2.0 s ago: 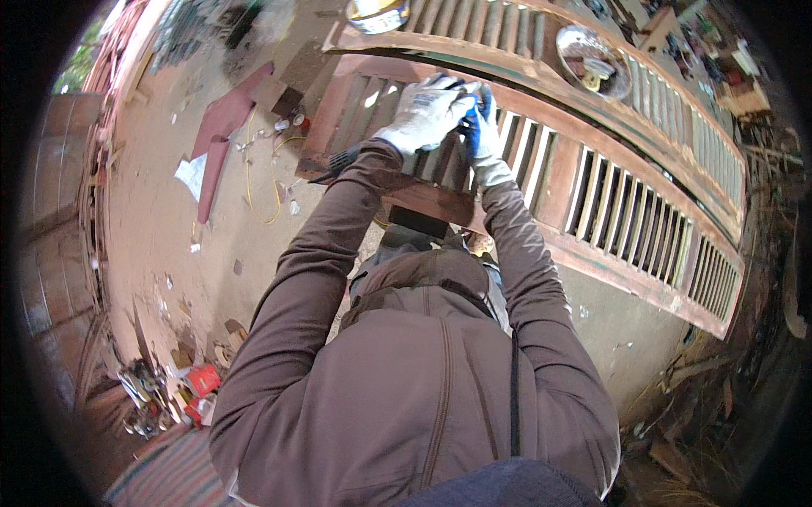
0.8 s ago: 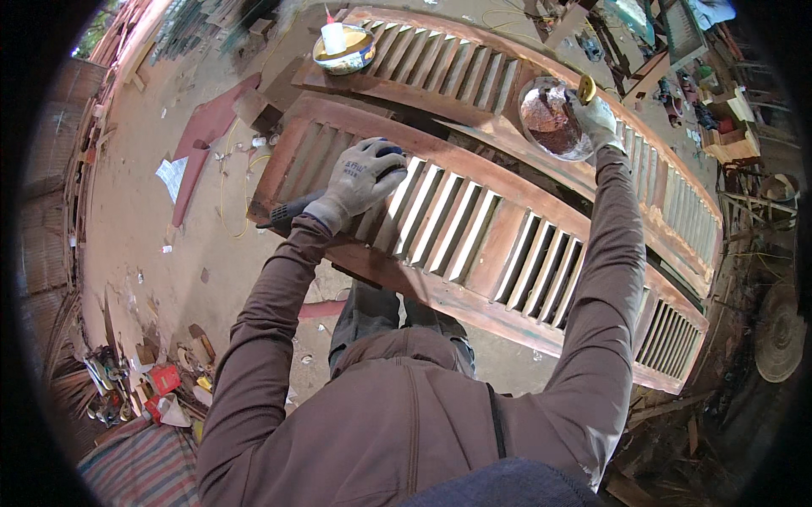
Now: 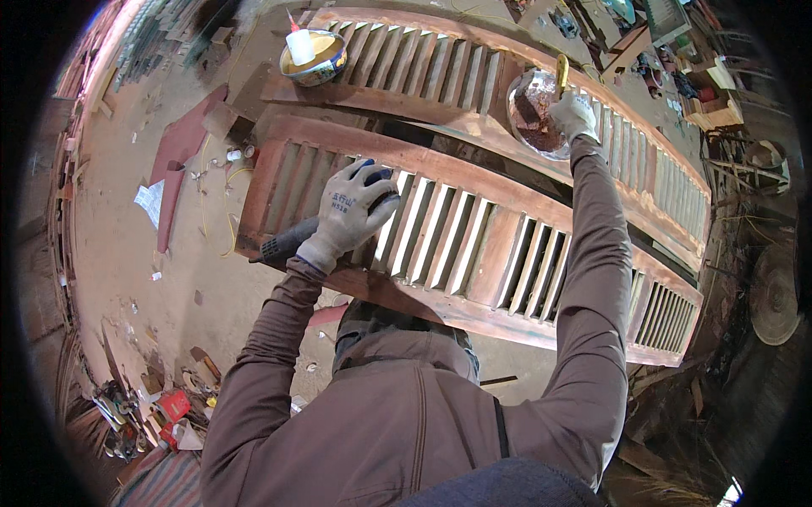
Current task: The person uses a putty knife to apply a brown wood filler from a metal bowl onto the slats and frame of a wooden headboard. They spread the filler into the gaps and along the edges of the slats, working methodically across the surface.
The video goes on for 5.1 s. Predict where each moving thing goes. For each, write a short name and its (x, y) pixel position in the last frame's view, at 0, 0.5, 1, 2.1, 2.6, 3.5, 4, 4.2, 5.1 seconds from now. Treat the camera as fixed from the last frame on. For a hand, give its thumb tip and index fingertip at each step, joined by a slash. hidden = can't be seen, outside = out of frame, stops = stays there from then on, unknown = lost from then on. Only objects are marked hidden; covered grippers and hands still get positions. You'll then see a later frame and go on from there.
yellow-handled putty knife: (560, 86) (593, 125) (599, 251) (473, 350) (473, 359) (491, 356) (476, 351) (487, 347) (489, 343)
right hand: (554, 101)/(561, 101) (576, 124)/(581, 123) (587, 240)/(589, 222) (476, 342)/(482, 328) (477, 346)/(484, 334) (492, 344)/(501, 332) (482, 341)/(488, 328) (488, 334)/(495, 319) (484, 334)/(488, 322)

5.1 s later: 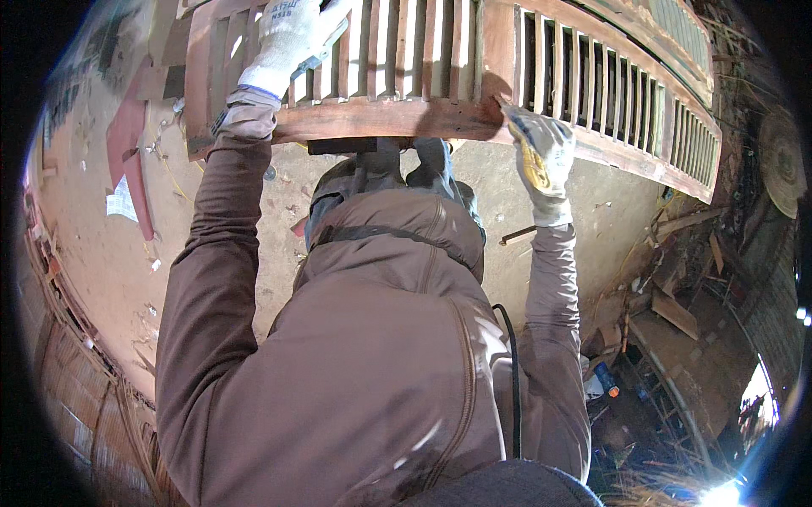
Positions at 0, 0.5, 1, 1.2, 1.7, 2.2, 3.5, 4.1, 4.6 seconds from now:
yellow-handled putty knife: (523, 143) (519, 147) (513, 159) (519, 174) (512, 177) (519, 179) (647, 191) (637, 175) (653, 185)
left hand: (346, 5)/outside (349, 0)/outside (332, 15)/outside (326, 16)/outside (330, 18)/outside (318, 18)/outside outside outside outside
right hand: (511, 144)/(511, 126) (511, 140)/(516, 122) (510, 151)/(515, 137) (515, 160)/(520, 144) (513, 163)/(512, 148) (515, 165)/(516, 148) (648, 193)/(658, 178) (641, 176)/(649, 166) (654, 180)/(655, 171)

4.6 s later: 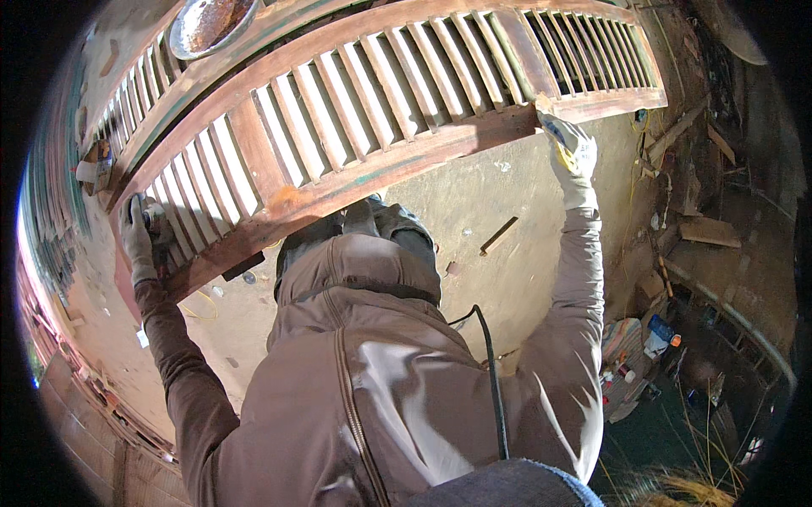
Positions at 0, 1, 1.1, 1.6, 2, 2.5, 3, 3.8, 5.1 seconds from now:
yellow-handled putty knife: (556, 137) (563, 131) (578, 125) (562, 133) (572, 124) (568, 135) (565, 134) (568, 118) (423, 222)
right hand: (554, 130)/(550, 119) (559, 129)/(557, 120) (570, 122)/(568, 111) (561, 126)/(559, 115) (571, 118)/(569, 109) (561, 127)/(558, 115) (560, 132)/(559, 120) (565, 114)/(562, 103) (412, 201)/(394, 188)

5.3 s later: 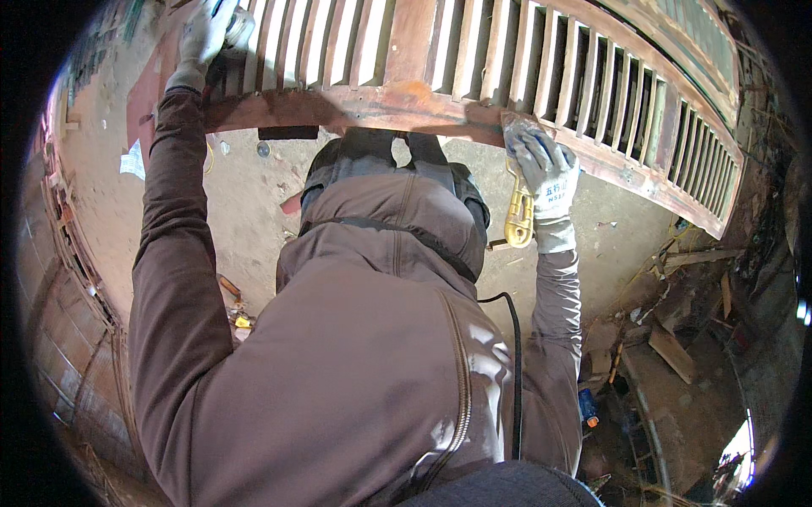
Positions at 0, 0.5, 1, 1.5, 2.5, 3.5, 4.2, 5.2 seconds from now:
yellow-handled putty knife: (519, 184) (526, 184) (507, 177) (472, 177) (534, 196) (546, 185) (550, 199) (570, 202)
right hand: (516, 162)/(512, 144) (518, 160)/(515, 144) (502, 152)/(498, 135) (471, 155)/(465, 138) (535, 170)/(530, 152) (545, 165)/(543, 149) (553, 175)/(552, 162) (571, 177)/(571, 161)

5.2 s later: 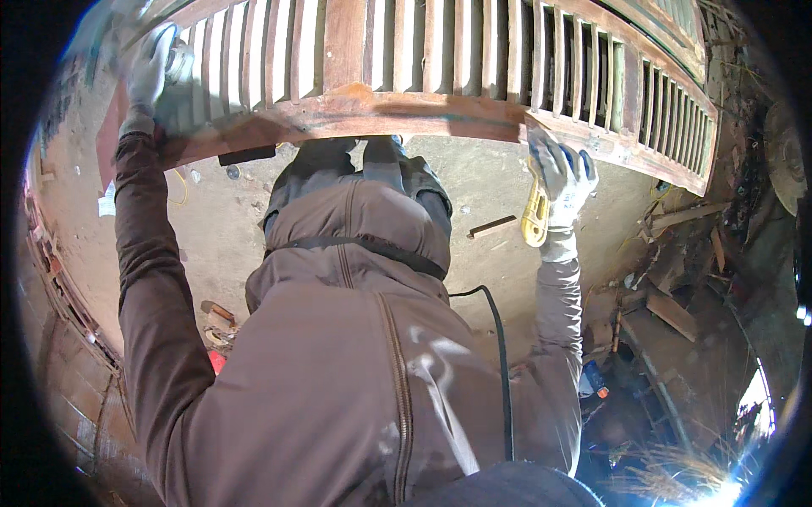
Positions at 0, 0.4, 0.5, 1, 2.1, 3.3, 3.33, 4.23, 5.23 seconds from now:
yellow-handled putty knife: (537, 184) (526, 181) (525, 171) (521, 181) (542, 181) (569, 209) (564, 209) (535, 152) (568, 209)
right hand: (535, 158)/(533, 142) (520, 157)/(522, 140) (519, 150)/(520, 133) (524, 161)/(525, 144) (544, 155)/(545, 139) (564, 180)/(578, 172) (561, 184)/(582, 180) (563, 146)/(570, 149) (569, 194)/(579, 187)

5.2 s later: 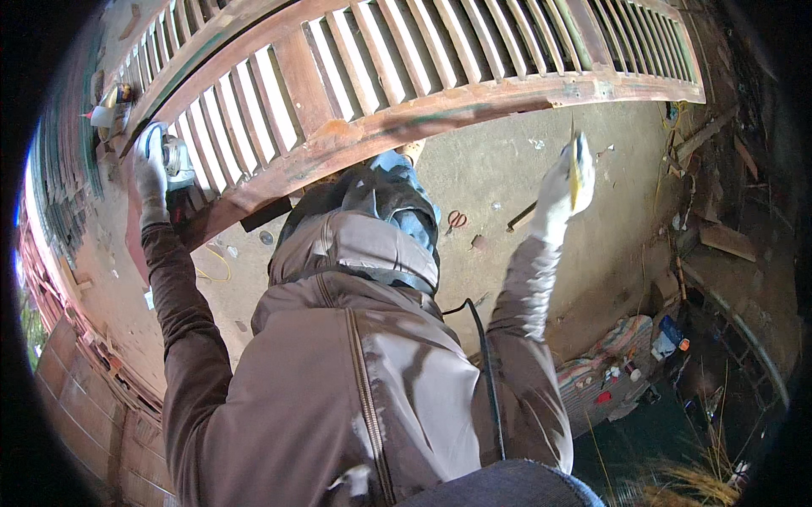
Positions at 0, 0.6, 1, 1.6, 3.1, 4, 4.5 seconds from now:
yellow-handled putty knife: (575, 165) (560, 153) (488, 179) (504, 178) outside (560, 129) (506, 178)
left hand: (153, 134)/(159, 123) (156, 132)/(157, 122) (154, 133)/(158, 123) (155, 133)/(158, 122) (179, 128)/(174, 123) (168, 133)/(166, 121) (156, 129)/(159, 120)
right hand: (569, 149)/(577, 139) (551, 137)/(549, 124) (496, 164)/(498, 137) (502, 163)/(502, 136) outside (533, 102)/(530, 86) (512, 159)/(512, 138)

